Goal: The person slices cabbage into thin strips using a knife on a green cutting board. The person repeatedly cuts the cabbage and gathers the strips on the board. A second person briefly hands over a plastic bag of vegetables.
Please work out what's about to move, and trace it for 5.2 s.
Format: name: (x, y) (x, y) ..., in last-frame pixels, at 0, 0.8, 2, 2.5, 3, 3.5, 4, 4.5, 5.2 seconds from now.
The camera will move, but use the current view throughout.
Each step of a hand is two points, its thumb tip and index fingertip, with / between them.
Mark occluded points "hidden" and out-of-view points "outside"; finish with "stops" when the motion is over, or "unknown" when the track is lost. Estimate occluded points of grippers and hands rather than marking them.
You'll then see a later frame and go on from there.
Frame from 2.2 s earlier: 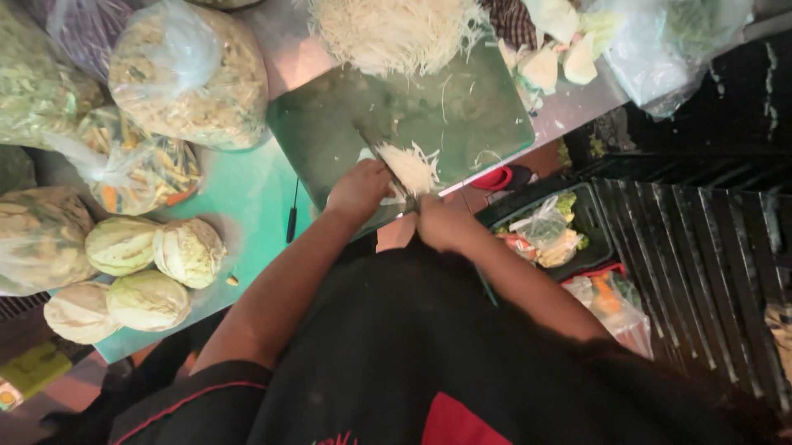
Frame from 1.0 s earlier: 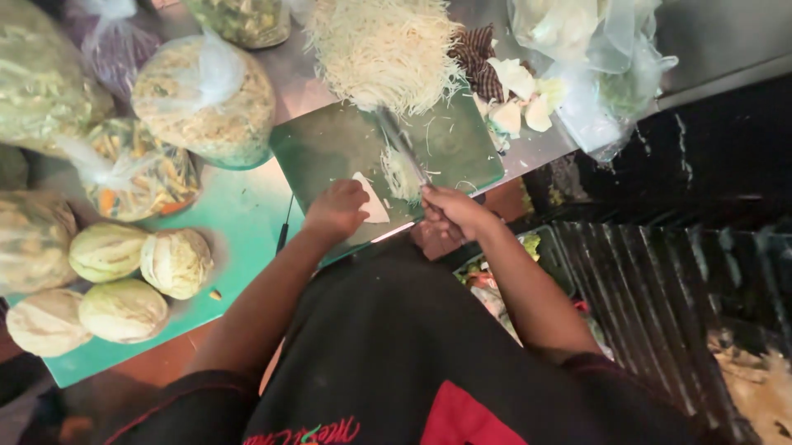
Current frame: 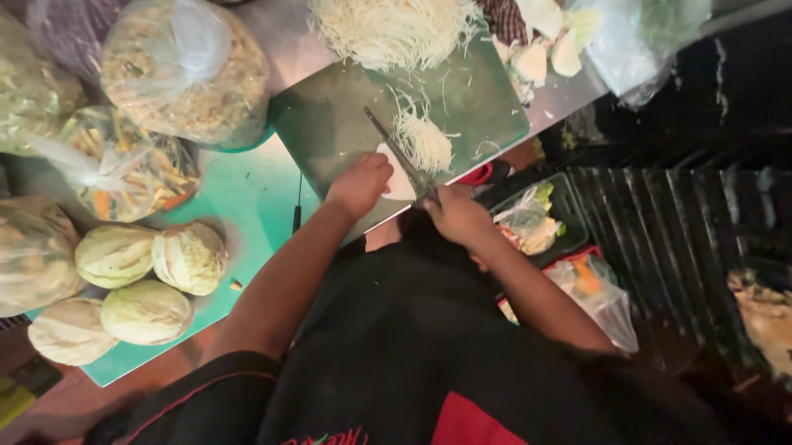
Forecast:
large kitchen knife: (402, 162) (404, 174) (403, 179) (396, 170) (404, 180) (395, 169) (399, 177) stops
right hand: (426, 205)/(435, 189) (425, 217)/(438, 198) (422, 224)/(430, 211) stops

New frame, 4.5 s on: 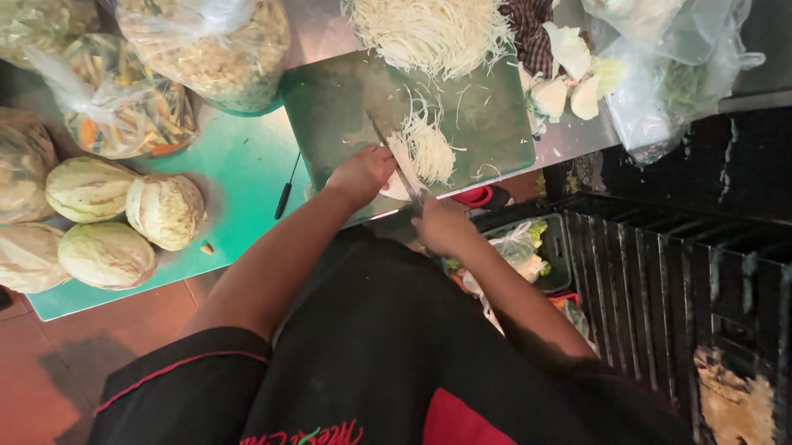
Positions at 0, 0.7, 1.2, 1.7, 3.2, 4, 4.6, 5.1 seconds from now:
large kitchen knife: (398, 169) (401, 175) (397, 168) (400, 173) (428, 132) (405, 182) (397, 180) (390, 171)
right hand: (415, 223)/(429, 206) (415, 225)/(428, 211) (411, 219)/(425, 205) (414, 222)/(424, 209) (437, 168)/(439, 182) (419, 223)/(430, 209) (407, 231)/(422, 213) (401, 222)/(418, 212)

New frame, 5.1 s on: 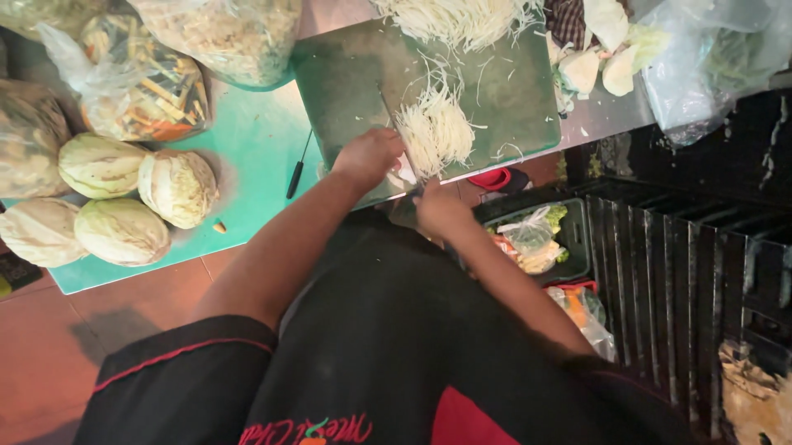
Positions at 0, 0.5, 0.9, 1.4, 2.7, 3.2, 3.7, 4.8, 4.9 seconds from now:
large kitchen knife: (405, 148) (405, 153) (403, 157) (405, 160) (398, 161) (395, 159) (398, 158) (399, 137) (403, 133)
left hand: (395, 167)/(394, 158) (395, 166)/(394, 157) (393, 165)/(393, 158) (393, 164)/(393, 159) (379, 168)/(386, 165) (387, 156)/(392, 154) (379, 157)/(387, 151) (381, 180)/(384, 170) (383, 181)/(385, 170)
right hand: (416, 201)/(433, 191) (417, 206)/(434, 193) (413, 204)/(429, 198) (417, 204)/(431, 195) (411, 204)/(420, 198) (409, 201)/(418, 192) (410, 208)/(426, 197) (414, 182)/(418, 186) (419, 177)/(421, 186)

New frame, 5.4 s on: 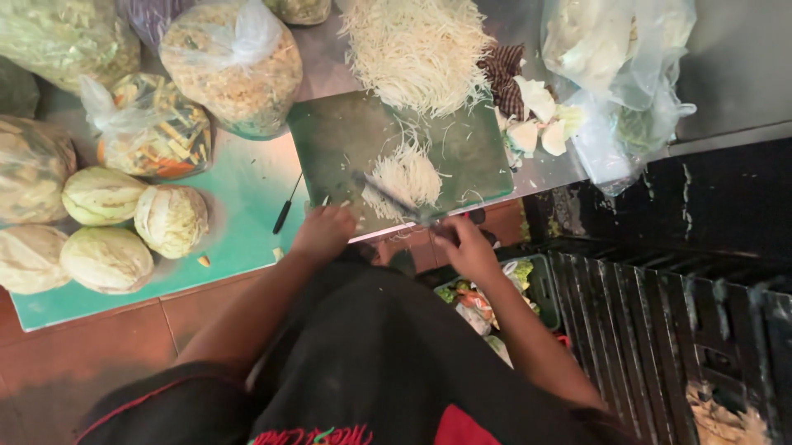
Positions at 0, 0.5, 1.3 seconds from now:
large kitchen knife: (402, 206) (404, 149) outside
small heap of cabbage strips: (403, 182) (397, 118) outside
left hand: (342, 235)/(344, 229) (331, 241)/(338, 229) (311, 222)/(320, 208)
right hand: (440, 237)/(444, 224) (433, 164)/(436, 151) (449, 1)/outside

